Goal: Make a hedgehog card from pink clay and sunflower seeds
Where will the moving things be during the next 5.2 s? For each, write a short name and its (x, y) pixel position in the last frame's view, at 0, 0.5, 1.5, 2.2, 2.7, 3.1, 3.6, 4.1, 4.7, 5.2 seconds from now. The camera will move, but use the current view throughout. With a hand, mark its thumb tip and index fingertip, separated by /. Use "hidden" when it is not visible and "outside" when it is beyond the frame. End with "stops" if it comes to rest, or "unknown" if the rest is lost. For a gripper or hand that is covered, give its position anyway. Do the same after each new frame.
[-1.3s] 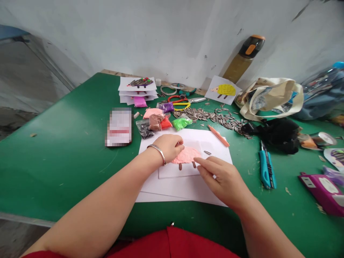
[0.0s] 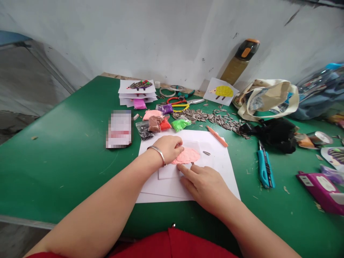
right hand: (186, 177)/(180, 166) (186, 177)/(180, 167) (191, 174)/(188, 162) (204, 172)/(193, 166) (193, 180)/(180, 167) (194, 184)/(181, 168) (193, 185)/(180, 169) (192, 179)/(180, 165) stops

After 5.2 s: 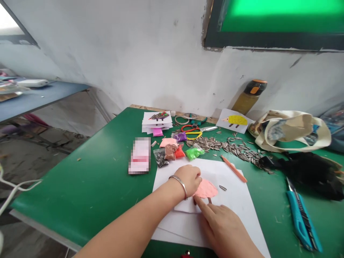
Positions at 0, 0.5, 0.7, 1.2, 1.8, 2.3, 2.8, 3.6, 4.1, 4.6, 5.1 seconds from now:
white card with pink clay hedgehog: (198, 191) (198, 191) (197, 189) (199, 183) (200, 183) (200, 182) (199, 182) (202, 183) (202, 179) stops
left hand: (200, 178)/(199, 180) (201, 174)/(200, 181) (198, 171)/(199, 175) (197, 171)/(198, 172) (197, 173)/(196, 174) (195, 171)/(196, 173) (195, 176)/(196, 175) (197, 180)/(198, 171) (196, 178)/(197, 168) stops
right hand: (209, 215)/(196, 198) (205, 210)/(194, 197) (201, 205)/(190, 192) (207, 199)/(201, 186) (206, 200)/(200, 188) (203, 201)/(201, 189) (214, 193)/(211, 181) (235, 177)/(226, 170) (232, 179)/(231, 184) (225, 184)/(224, 188) (225, 188)/(222, 187)

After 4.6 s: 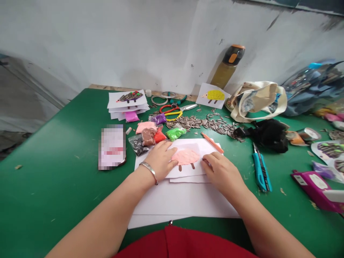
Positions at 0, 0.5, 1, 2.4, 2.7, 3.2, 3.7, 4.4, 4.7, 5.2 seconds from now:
striped sunflower seed: (204, 161) (204, 161) (208, 161) (184, 175) (181, 175) (180, 169) stops
left hand: (177, 160)/(177, 151) (177, 162)/(177, 151) (176, 160)/(177, 150) (177, 164)/(177, 151) (176, 164)/(177, 150) (177, 164)/(177, 151) (177, 164)/(177, 151) (177, 165)/(177, 151) (179, 166)/(177, 152) (180, 167)/(177, 151)
right hand: (205, 160)/(204, 163) (205, 164)/(202, 163) (210, 159)/(211, 158) (188, 177)/(192, 185) (185, 175)/(188, 184) (184, 173)/(185, 180) (184, 172)/(185, 178) (187, 173)/(189, 182) (186, 171)/(189, 178) (186, 171)/(187, 178)

